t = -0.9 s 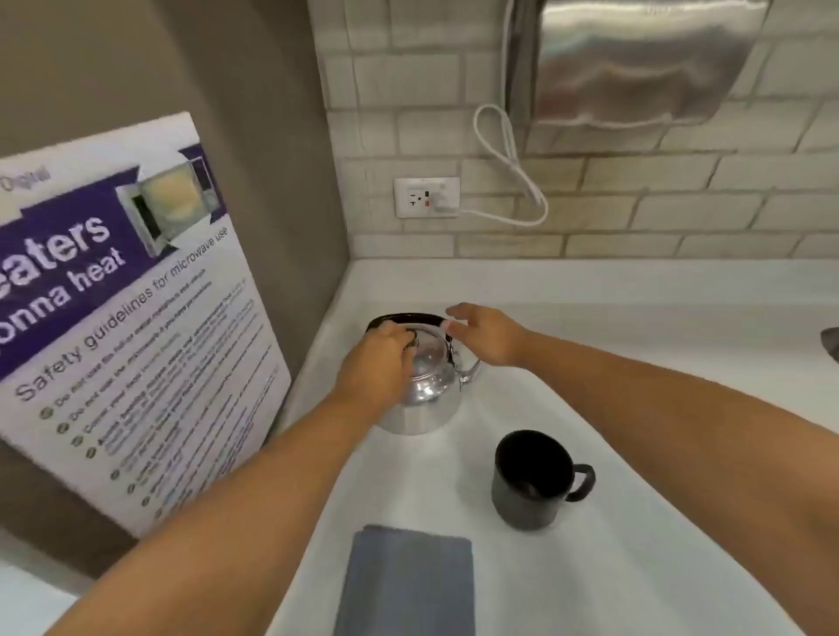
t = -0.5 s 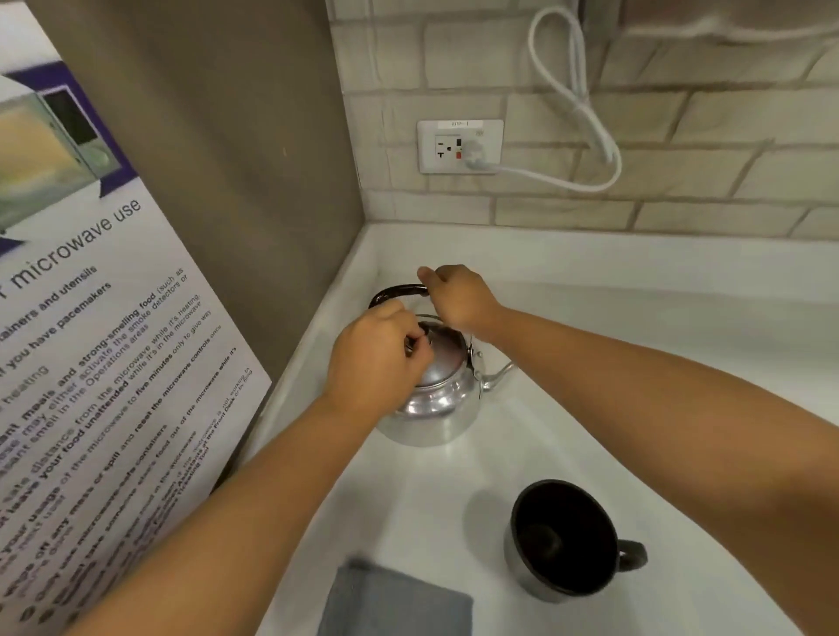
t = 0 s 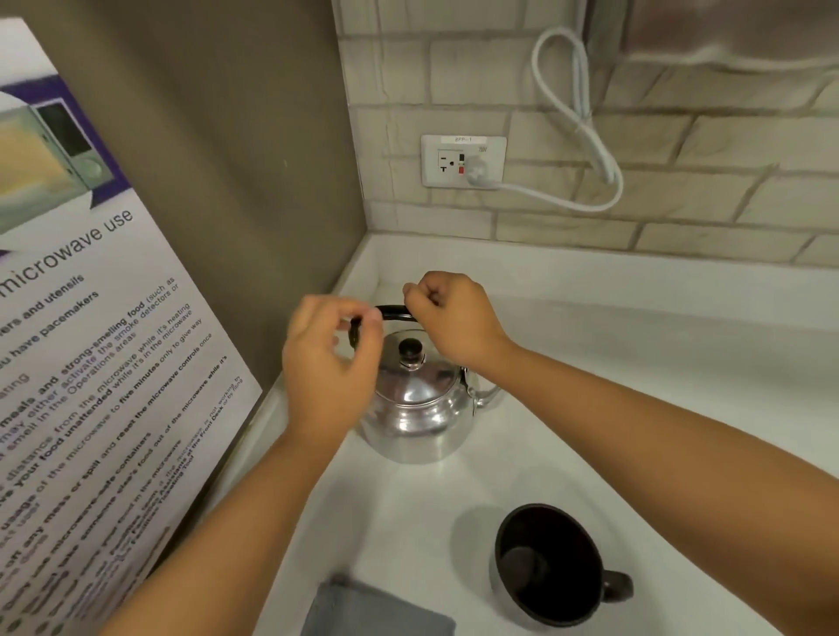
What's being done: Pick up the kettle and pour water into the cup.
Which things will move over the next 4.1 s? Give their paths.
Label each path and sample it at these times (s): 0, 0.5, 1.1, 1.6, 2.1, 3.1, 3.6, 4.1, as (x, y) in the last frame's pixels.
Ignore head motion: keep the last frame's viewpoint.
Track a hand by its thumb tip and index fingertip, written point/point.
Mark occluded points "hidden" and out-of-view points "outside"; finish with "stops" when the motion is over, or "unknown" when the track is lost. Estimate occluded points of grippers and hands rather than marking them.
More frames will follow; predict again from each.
silver kettle with black handle: (416, 397) (386, 417) (350, 555) (357, 556) (340, 561) (331, 493) (336, 547) (352, 545)
left hand: (373, 312)/(373, 315) (340, 277)/(330, 340) (336, 352)/(303, 432) (415, 354)/(362, 399) (477, 342)/(409, 394) (553, 311)/(463, 352) (475, 333)/(394, 380) (369, 343)/(325, 411)
right hand: (409, 286)/(421, 317) (444, 269)/(442, 290) (603, 528)/(604, 591) (604, 529)/(608, 593) (606, 524)/(606, 587) (607, 523)/(599, 580) stops

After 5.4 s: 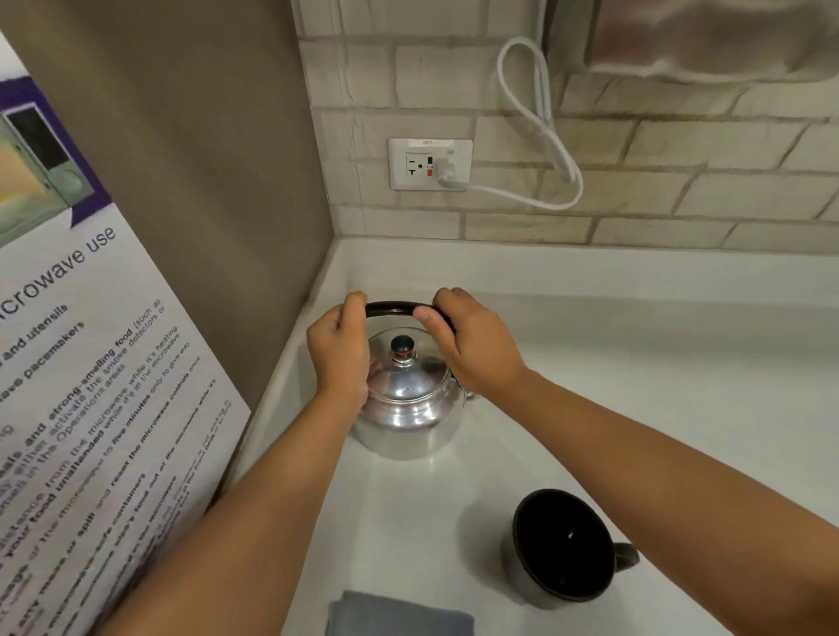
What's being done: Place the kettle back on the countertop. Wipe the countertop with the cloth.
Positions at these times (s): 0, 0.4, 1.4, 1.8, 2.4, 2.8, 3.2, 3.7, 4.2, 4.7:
gray folded cloth: outside outside outside outside (368, 519) outside outside (689, 522) (574, 457) (698, 576)
left hand: (360, 296)/(358, 334) (377, 272)/(359, 320) (430, 384)/(406, 420) outside/(429, 608) (402, 519)/(379, 467) outside outside (479, 601)/(465, 536) stops
right hand: (421, 307)/(438, 326) (420, 289)/(444, 322) (511, 377)/(518, 378) outside/(668, 574) outside/(635, 572) outside/(645, 584) outside/(711, 612) (634, 515)/(632, 463) (555, 503)/(525, 436) (642, 577)/(629, 507)

